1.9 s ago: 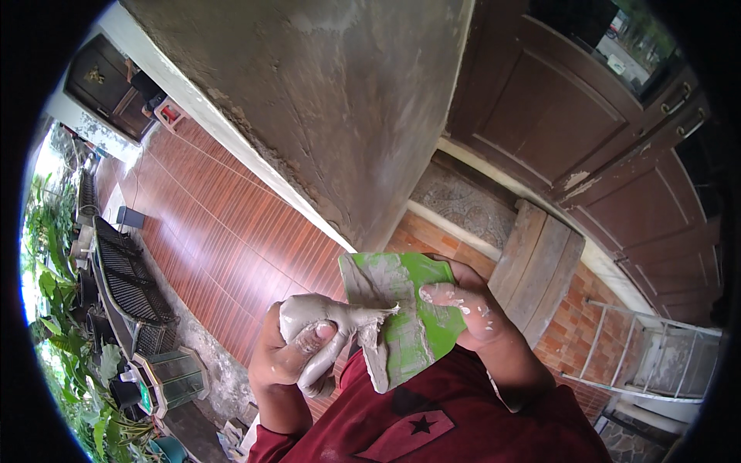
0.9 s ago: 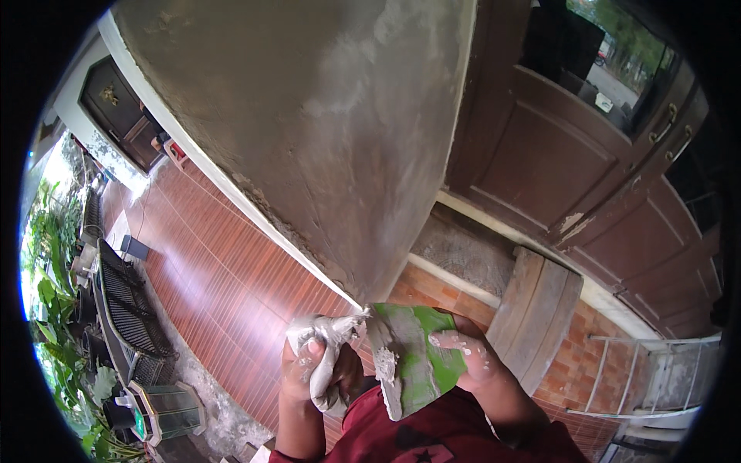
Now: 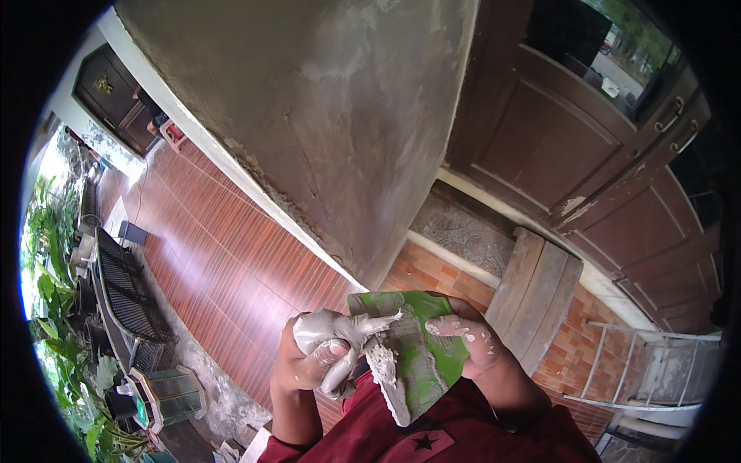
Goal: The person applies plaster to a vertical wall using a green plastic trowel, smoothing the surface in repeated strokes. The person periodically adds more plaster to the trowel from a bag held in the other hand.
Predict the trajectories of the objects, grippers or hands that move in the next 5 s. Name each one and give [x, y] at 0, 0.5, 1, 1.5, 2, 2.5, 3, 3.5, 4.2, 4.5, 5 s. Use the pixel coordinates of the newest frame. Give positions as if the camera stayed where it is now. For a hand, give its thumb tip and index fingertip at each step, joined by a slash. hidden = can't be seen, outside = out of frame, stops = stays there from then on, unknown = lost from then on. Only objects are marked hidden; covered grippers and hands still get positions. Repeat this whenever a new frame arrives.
green plastic trowel: [412, 350] [410, 352] [425, 320] [473, 117] outside outside outside hidden hidden outside hidden
plastic bag of plaster: [329, 340] [325, 349] [308, 346] [334, 338] [359, 294] [375, 285] [375, 306] [352, 306] [334, 315] [327, 319] [336, 327]
left hand: [339, 349]/[349, 337] [345, 358]/[342, 345] [288, 349]/[316, 359] [326, 327]/[349, 350] [369, 278]/[389, 296] [378, 270]/[396, 279] [372, 278]/[390, 280] [359, 282]/[378, 277] [328, 302]/[349, 289] [330, 316]/[353, 298] [324, 333]/[345, 319]
right hand: [434, 327]/[401, 304] [436, 330]/[400, 306] [448, 303]/[409, 285] [510, 123]/[493, 111] outside unknown

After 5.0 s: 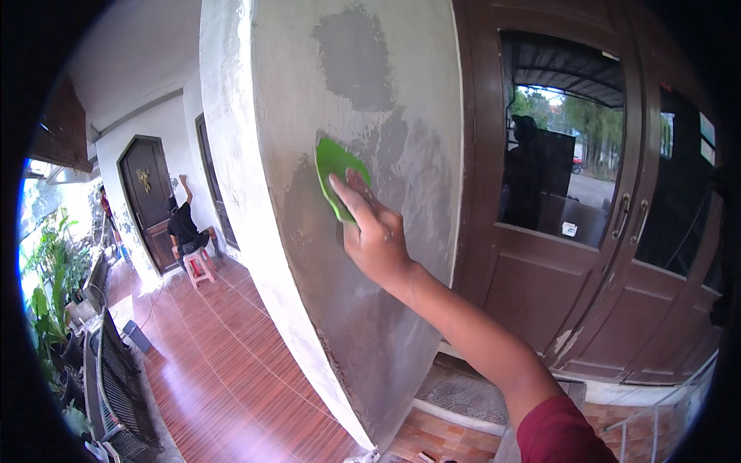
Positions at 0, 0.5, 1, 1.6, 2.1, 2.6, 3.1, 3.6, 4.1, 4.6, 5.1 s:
green plastic trowel: [340, 177] [408, 353] [414, 401] [438, 356] [466, 349] [453, 345] [463, 353] [472, 405] [474, 398] [466, 302] [417, 216]
plastic bag of plaster: [364, 449] [370, 454] [398, 433] [429, 389] [457, 371] [447, 385] [454, 421] [449, 416] [440, 413] [445, 432] [430, 441]
left hand: [355, 452]/[370, 446] [390, 455]/[385, 446] [413, 426]/[409, 422] [442, 382]/[436, 381] [473, 365]/[462, 364] [461, 378]/[452, 379] [463, 413]/[458, 417] [435, 403]/[449, 415] [428, 405]/[440, 420] [462, 426]/[451, 413] [436, 444]/[434, 440]
right hand: [354, 213]/[337, 175] [439, 353]/[432, 344] [489, 396]/[491, 373] [627, 294]/[626, 254] [479, 368]/[466, 366] [470, 353]/[460, 348] [479, 350]/[471, 348] [483, 388]/[464, 392] [487, 382]/[463, 386] [484, 299]/[473, 294] [428, 220]/[425, 215]

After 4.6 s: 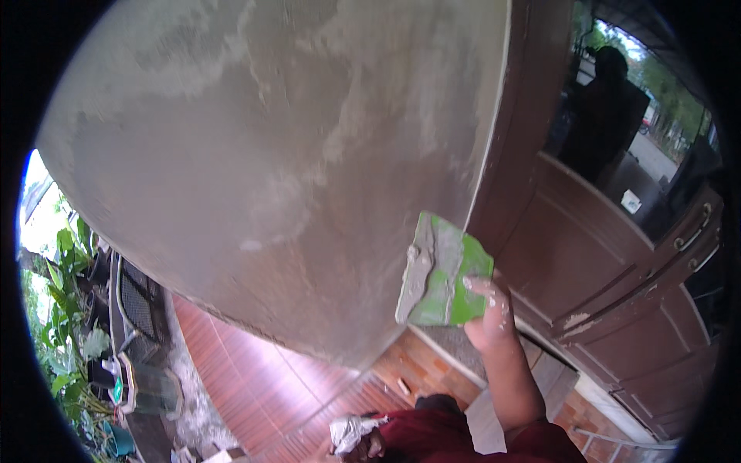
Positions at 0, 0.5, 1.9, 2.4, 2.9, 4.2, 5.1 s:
green plastic trowel: [442, 274] [389, 121] [331, 58] [432, 148] [465, 146] [453, 289] [448, 294]
plastic bag of plaster: [351, 434] [345, 426] [321, 389] [317, 393] [298, 371] [460, 361] [452, 366]
left hand: [367, 440]/[375, 409] [348, 433]/[354, 424] [332, 407]/[340, 398] [329, 403]/[341, 392] [312, 386]/[330, 376] [483, 354]/[462, 328] [475, 361]/[470, 348]
right hand: [469, 281]/[459, 264] [406, 130]/[407, 121] [348, 107]/[325, 45] [468, 174]/[466, 140] [497, 157]/[485, 135] [494, 286]/[486, 271] [481, 293]/[475, 277]

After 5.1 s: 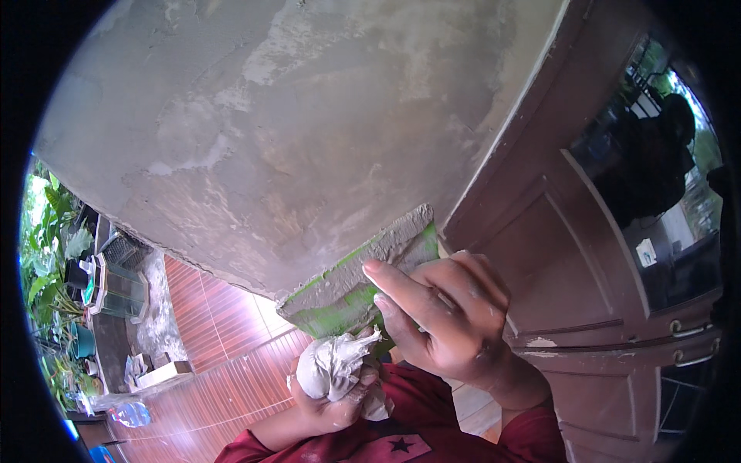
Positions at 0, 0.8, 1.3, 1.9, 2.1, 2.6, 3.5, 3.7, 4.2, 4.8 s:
green plastic trowel: [365, 280] [379, 294] [385, 294] [386, 290] [387, 289] [390, 291] [367, 289] [337, 289] [341, 299] [362, 315]
plastic bag of plaster: [336, 369] [352, 381] [356, 379] [356, 375] [357, 373] [358, 372] [331, 366] [310, 367] [310, 375] [320, 395]
left hand: [368, 374]/[365, 357] [380, 386]/[378, 367] [386, 386]/[382, 363] [384, 383]/[378, 340] [383, 385]/[378, 335] [384, 373]/[382, 346] [357, 365]/[338, 328] [333, 365]/[309, 329] [333, 375]/[312, 345] [349, 400]/[354, 398]
right hand: [398, 298]/[385, 277] [413, 318]/[413, 298] [419, 317]/[412, 289] [419, 309]/[424, 282] [419, 309]/[423, 290] [420, 312]/[432, 295] [442, 310]/[449, 298] [434, 309]/[437, 294] [405, 313]/[406, 296] [407, 343]/[410, 325]

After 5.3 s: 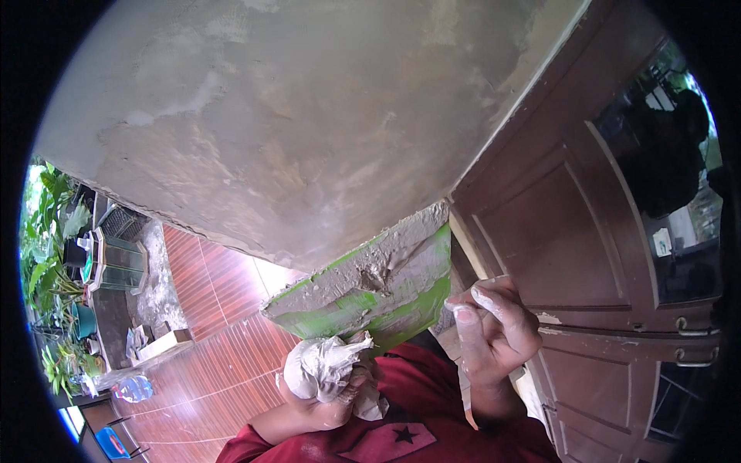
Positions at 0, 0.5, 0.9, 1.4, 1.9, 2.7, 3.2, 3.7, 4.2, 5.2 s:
green plastic trowel: [372, 284] [314, 295] [303, 302] [220, 312] [47, 292] hidden hidden hidden hidden hidden
plastic bag of plaster: [325, 370] [266, 370] [201, 343] [161, 299] [156, 281] hidden hidden hidden hidden hidden
left hand: [359, 377]/[361, 367] [295, 384]/[286, 354] [214, 356]/[217, 325] [164, 307]/[171, 303] [153, 288]/[162, 284] unknown
right hand: [448, 309]/[467, 290] [370, 339]/[366, 317] [313, 344]/[327, 303] [222, 356]/[238, 335] [52, 328]/[53, 309] unknown

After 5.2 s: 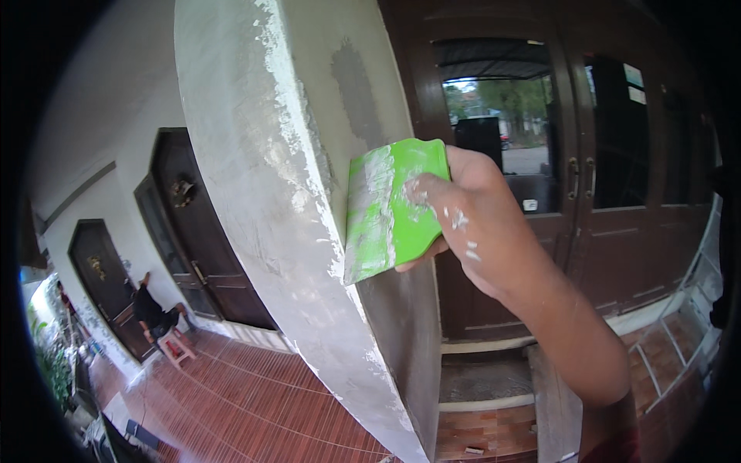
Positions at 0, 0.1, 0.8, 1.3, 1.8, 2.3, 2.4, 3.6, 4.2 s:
green plastic trowel: [394, 205] [384, 201] [333, 129] [322, 75] [357, 54] [462, 230] [461, 210] [373, 229] [384, 162]
left hand: outside outside outside outside outside outside outside outside/[409, 455] outside
right hand: [410, 180]/[395, 193] [392, 166]/[383, 185] [312, 67]/[325, 89] [298, 16]/[315, 37] outside [507, 237]/[490, 195] [500, 209]/[484, 176] [409, 257]/[394, 212] [384, 139]/[369, 143]

